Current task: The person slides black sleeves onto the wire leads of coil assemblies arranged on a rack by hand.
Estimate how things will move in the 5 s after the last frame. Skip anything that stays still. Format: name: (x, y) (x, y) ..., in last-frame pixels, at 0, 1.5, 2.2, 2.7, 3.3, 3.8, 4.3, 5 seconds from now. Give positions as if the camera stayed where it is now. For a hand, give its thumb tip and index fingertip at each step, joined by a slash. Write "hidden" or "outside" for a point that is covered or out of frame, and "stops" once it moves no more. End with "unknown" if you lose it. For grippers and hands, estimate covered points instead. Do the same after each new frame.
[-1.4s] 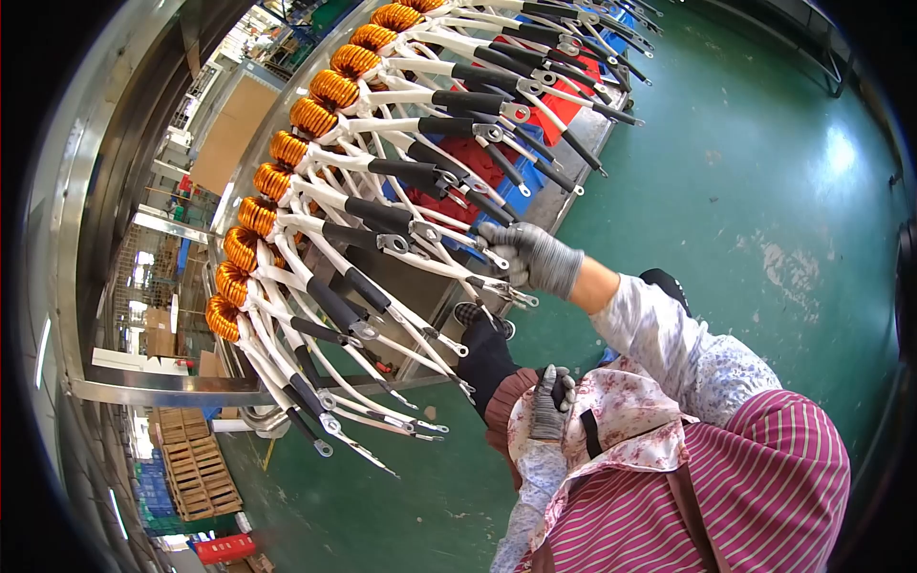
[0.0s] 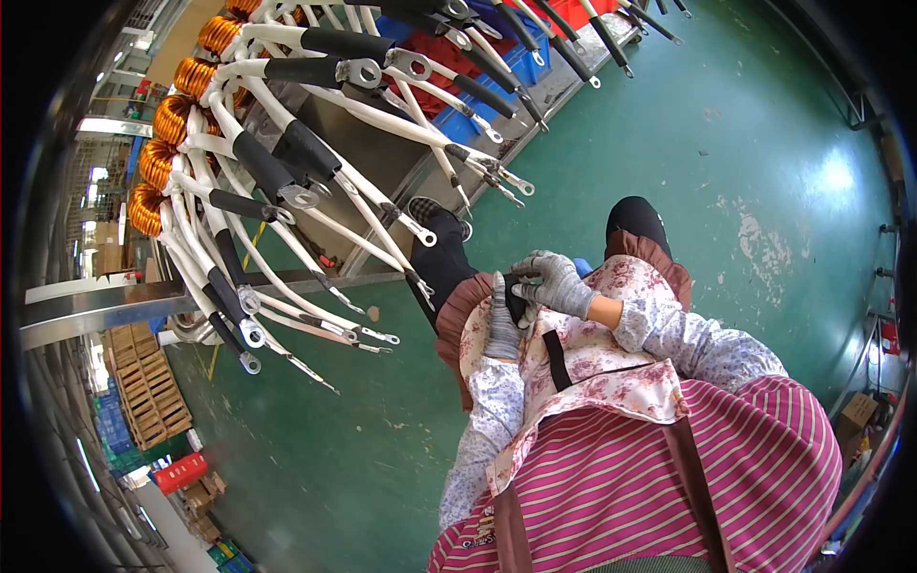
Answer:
black sleeve: hidden (527, 219) (467, 195) (455, 181) (460, 180) (465, 175) (476, 190) (476, 190)
right hand: (519, 289)/(515, 271) (545, 216)/(512, 229) (484, 182)/(474, 195) (474, 172)/(461, 195) (483, 179)/(474, 190) (490, 170)/(462, 171) (510, 284)/(506, 269) (538, 213)/(522, 204)

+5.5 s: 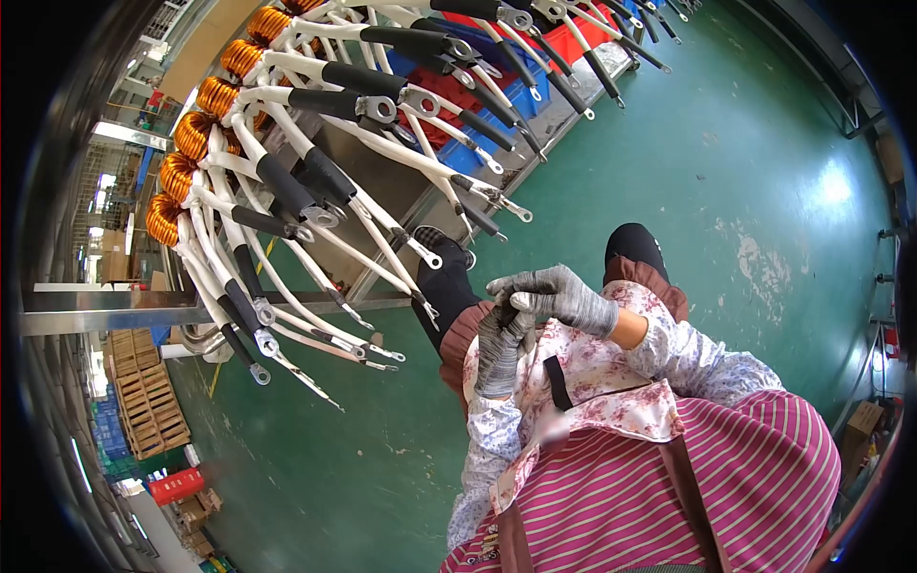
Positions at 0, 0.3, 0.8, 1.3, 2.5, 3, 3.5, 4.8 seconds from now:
bunch of black sleeves: (509, 312) (516, 325) (517, 340) (518, 339) (521, 341) (526, 362) (526, 365) (514, 344)
black sleeve: (504, 294) (541, 205) (526, 182) (491, 144) (474, 144) (469, 141) (446, 140) (456, 142)
left hand: (529, 308)/(530, 322) (516, 313)/(528, 296) (510, 327)/(516, 305) (516, 325)/(523, 308) (519, 327)/(524, 315) (520, 344)/(524, 332) (517, 350)/(532, 341) (496, 323)/(522, 320)
right hand: (517, 295)/(502, 289) (555, 204)/(530, 217) (520, 185)/(517, 173) (498, 150)/(501, 133) (489, 129)/(465, 163) (495, 135)/(484, 177) (473, 134)/(467, 164) (539, 245)/(518, 253)

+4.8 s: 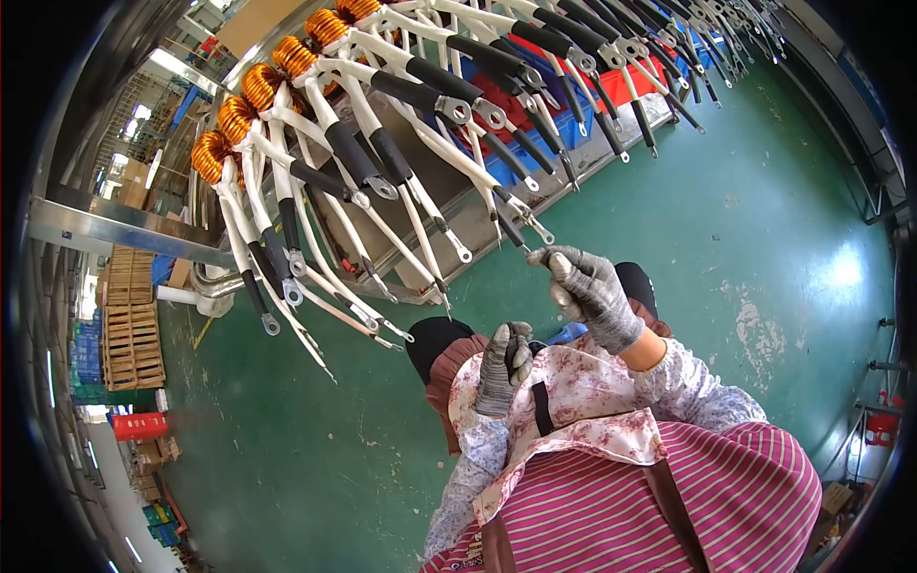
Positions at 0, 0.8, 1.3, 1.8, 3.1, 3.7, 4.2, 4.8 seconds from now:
black sleeve: (542, 258) (509, 222) (482, 242) (476, 228) (480, 230) (488, 225) stops
black sleeve: hidden hidden hidden hidden hidden (542, 288) (531, 240) (500, 205)
right hand: (561, 261)/(540, 266) (510, 234)/(492, 228) (487, 237)/(461, 255) (482, 227)/(469, 249) (507, 230)/(490, 261) (556, 262)/(545, 254) (556, 236)/(523, 244) (508, 215)/(503, 201)

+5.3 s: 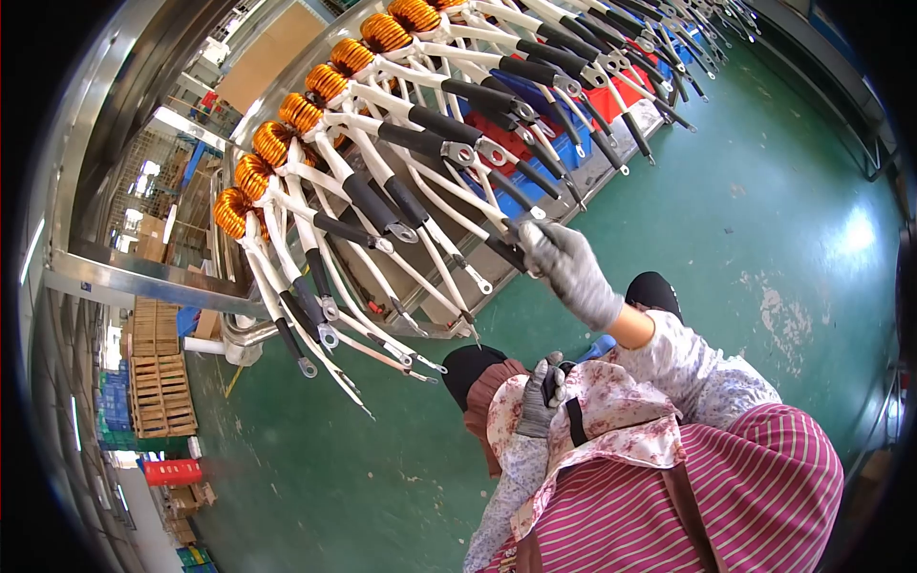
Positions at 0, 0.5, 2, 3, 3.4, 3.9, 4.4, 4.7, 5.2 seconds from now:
black sleeve: (517, 232) (499, 223) (509, 225) stops
black sleeve: hidden hidden (524, 286) (552, 227) (559, 217) (556, 231) (550, 234) hidden hidden
right hand: (525, 231)/(513, 241) (520, 212)/(505, 248) (539, 289)/(515, 288) (561, 222)/(558, 237) (563, 222)/(554, 225) (570, 220)/(558, 244) (562, 219)/(547, 245) (550, 330)/(543, 328) (520, 305)/(496, 315)

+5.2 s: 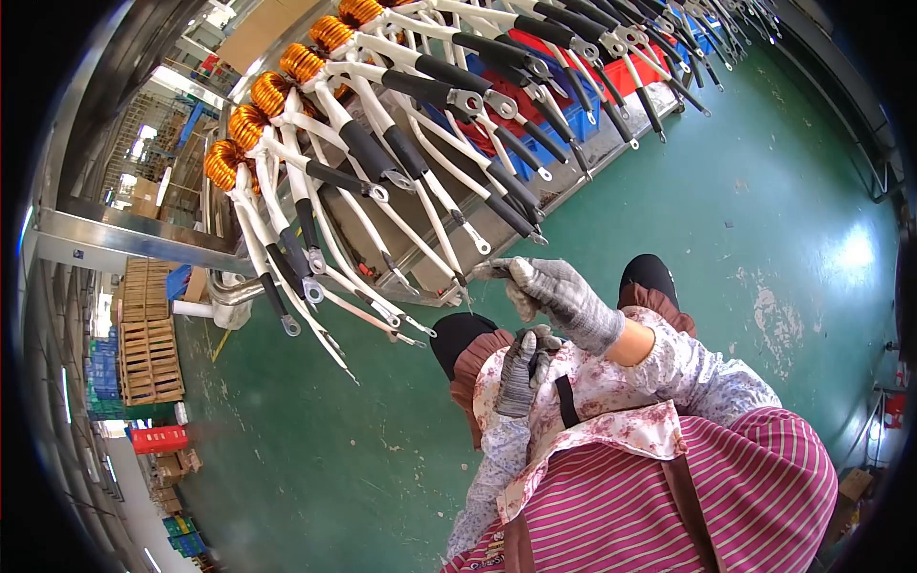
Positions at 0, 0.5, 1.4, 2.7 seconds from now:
bunch of black sleeves: (534, 358) (534, 364) (536, 361) (512, 363)
black sleeve: (496, 271) (487, 254) (465, 202) (463, 212)
left hand: (525, 338)/(545, 338) (526, 341)/(541, 340) (528, 343)/(543, 332) (513, 360)/(517, 367)
right hand: (520, 268)/(493, 278) (495, 230)/(469, 259) (487, 201)/(471, 211) (488, 326)/(470, 325)

